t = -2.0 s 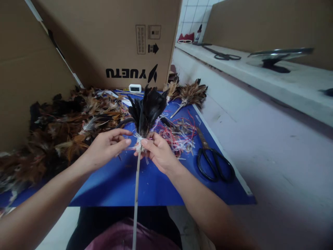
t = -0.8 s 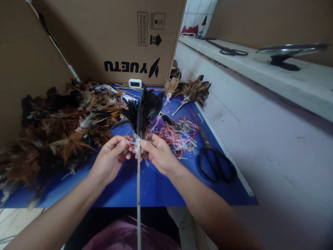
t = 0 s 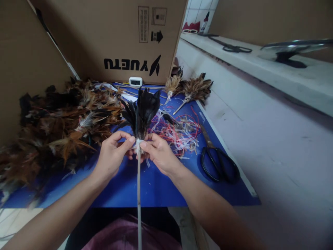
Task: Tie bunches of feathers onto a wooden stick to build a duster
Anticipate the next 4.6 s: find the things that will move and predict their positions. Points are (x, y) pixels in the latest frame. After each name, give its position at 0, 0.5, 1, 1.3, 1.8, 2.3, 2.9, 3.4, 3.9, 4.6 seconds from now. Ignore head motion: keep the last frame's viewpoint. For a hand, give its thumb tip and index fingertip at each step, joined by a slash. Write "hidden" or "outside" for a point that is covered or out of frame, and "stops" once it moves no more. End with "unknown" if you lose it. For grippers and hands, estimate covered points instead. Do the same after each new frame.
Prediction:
black feather bunch tied on a wooden stick: (139, 145) (137, 147) (135, 148) (134, 149) (131, 149) (129, 151) (126, 149) (144, 136) (148, 130) (141, 136)
left hand: (136, 139)/(132, 142) (131, 147)/(129, 147) (129, 143)/(126, 149) (128, 145)/(126, 151) (120, 148)/(119, 150) (116, 151)/(116, 154) (117, 149)/(115, 153) (130, 137)/(131, 138) (140, 132)/(141, 136) (138, 138)/(137, 142)
right hand: (141, 142)/(144, 141) (139, 147)/(142, 155) (140, 147)/(144, 153) (141, 148)/(140, 148) (141, 146)/(135, 147) (141, 147)/(138, 151) (137, 148)/(138, 153) (143, 143)/(142, 149) (141, 134)/(145, 145) (144, 141)/(140, 144)

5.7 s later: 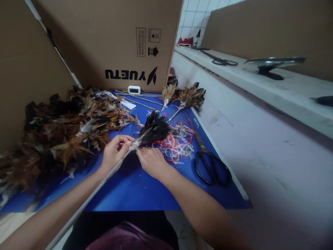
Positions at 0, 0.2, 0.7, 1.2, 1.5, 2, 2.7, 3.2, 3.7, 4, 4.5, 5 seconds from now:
black feather bunch tied on a wooden stick: (135, 144) (130, 141) (126, 137) (127, 142) (129, 143) (130, 143) (131, 151) (137, 165) (154, 163) (149, 158) (142, 155) (140, 153)
left hand: (131, 143)/(129, 144) (127, 139)/(124, 141) (122, 137)/(120, 138) (123, 141)/(122, 143) (126, 143)/(126, 145) (126, 143)/(125, 144) (127, 148)/(126, 151) (133, 162)/(132, 165) (152, 167)/(151, 174) (144, 160)/(148, 164) (140, 156)/(142, 158) (138, 155)/(140, 156)
right hand: (140, 154)/(136, 153) (139, 152)/(136, 155) (134, 145)/(136, 147) (135, 137)/(138, 142) (135, 138)/(138, 142) (135, 141)/(138, 142) (131, 145)/(133, 144) (134, 146)/(134, 145) (159, 135)/(162, 131) (155, 140)/(161, 140) (149, 145)/(154, 145) (143, 144)/(147, 144)

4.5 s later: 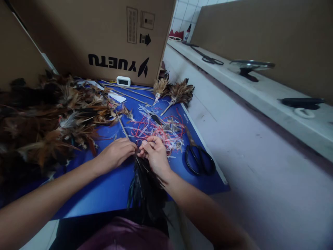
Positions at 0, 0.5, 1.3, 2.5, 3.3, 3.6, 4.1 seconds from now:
left hand: (134, 153)/(136, 154) (131, 151)/(133, 152) (136, 149)/(133, 154) (138, 153)/(137, 155) (138, 153)/(134, 148) (139, 152)/(135, 145) (140, 152)/(134, 148)
right hand: (143, 141)/(148, 141) (137, 141)/(141, 140) (140, 143)/(143, 139) (140, 147)/(137, 145) (142, 149)/(135, 148) (140, 151)/(132, 152) (141, 150)/(139, 153)

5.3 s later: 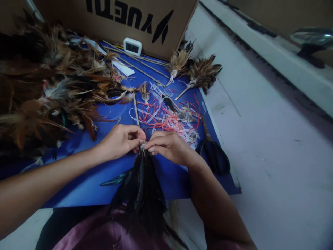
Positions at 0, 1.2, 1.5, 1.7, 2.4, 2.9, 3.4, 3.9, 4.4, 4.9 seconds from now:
black feather bunch tied on a wooden stick: (142, 146) (148, 149) (149, 150) (149, 149) (147, 150) (148, 150) (148, 152) (147, 152) (147, 149) (147, 148)
left hand: (142, 142)/(144, 142) (149, 143)/(144, 147) (148, 142)/(144, 147) (150, 144)/(148, 146) (152, 148)/(144, 144) (145, 146)/(144, 145) (144, 155)/(142, 156) (142, 158)/(140, 159) (140, 159)/(139, 161) (133, 160)/(135, 164)
right hand: (150, 149)/(144, 150) (149, 139)/(151, 132) (148, 140)/(147, 131) (155, 142)/(150, 140) (151, 149)/(149, 154) (152, 143)/(147, 144) (151, 143)/(145, 143) (151, 143)/(145, 144) (154, 145)/(150, 146) (158, 146)/(156, 148)

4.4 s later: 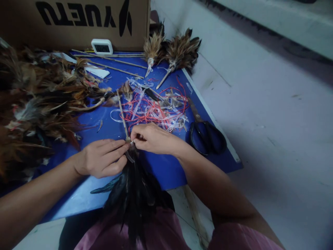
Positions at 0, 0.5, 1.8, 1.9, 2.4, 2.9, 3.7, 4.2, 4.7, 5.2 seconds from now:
left hand: (124, 158)/(124, 160) (120, 161)/(122, 164) (118, 144)/(117, 147) (119, 141)/(118, 144) (124, 139)/(118, 138) (126, 144)/(127, 144) (126, 144)/(126, 147) (126, 145)/(126, 148) (127, 147)/(122, 147) (123, 147)/(122, 149)
right hand: (138, 141)/(133, 143) (141, 141)/(139, 144) (137, 140)/(134, 141) (137, 140)/(134, 141) (133, 143)/(132, 144) (130, 143)/(129, 145) (131, 142)/(117, 137) (129, 141)/(125, 146) (129, 148)/(128, 153) (128, 143)/(122, 143)

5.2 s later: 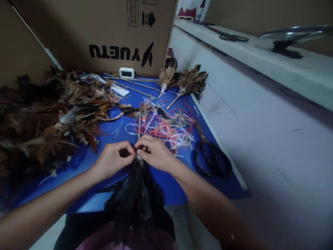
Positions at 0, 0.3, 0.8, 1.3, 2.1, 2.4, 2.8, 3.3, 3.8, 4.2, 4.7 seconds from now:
black feather bunch tied on a wooden stick: (138, 157) (140, 158) (141, 159) (141, 158) (142, 161) (141, 161) (141, 161) (141, 162) (142, 163) (142, 163) (145, 168)
left hand: (134, 155)/(133, 157) (135, 155)/(136, 158) (136, 155)/(139, 157) (137, 155)/(138, 157) (136, 157)/(138, 157) (136, 157)/(138, 157) (136, 159)/(139, 159) (135, 160)/(139, 159) (136, 161)/(139, 161) (133, 161)/(141, 158) (138, 160)/(148, 164)
right hand: (140, 152)/(135, 152) (141, 151)/(138, 153) (143, 151)/(137, 150) (144, 150)/(140, 151) (145, 154)/(143, 156) (145, 154)/(141, 157) (145, 154)/(141, 157) (146, 156)/(144, 158) (148, 158)/(145, 160) (150, 152)/(143, 151) (156, 133)/(152, 131)

